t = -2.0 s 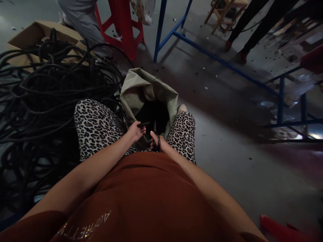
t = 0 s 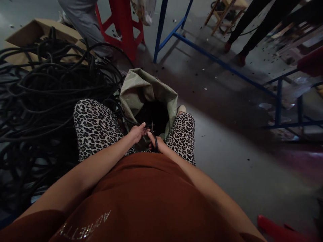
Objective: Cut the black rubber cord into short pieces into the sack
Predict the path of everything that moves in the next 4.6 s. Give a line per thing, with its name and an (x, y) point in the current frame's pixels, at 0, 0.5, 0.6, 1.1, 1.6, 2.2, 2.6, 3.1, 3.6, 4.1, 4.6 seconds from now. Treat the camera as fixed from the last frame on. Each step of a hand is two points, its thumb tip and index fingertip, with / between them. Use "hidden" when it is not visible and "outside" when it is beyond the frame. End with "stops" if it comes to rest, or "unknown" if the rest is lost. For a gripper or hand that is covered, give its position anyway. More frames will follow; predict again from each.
left hand: (146, 123)/(146, 126) (146, 123)/(145, 126) (146, 123)/(145, 126) (143, 121)/(143, 124) (143, 122)/(141, 125) stops

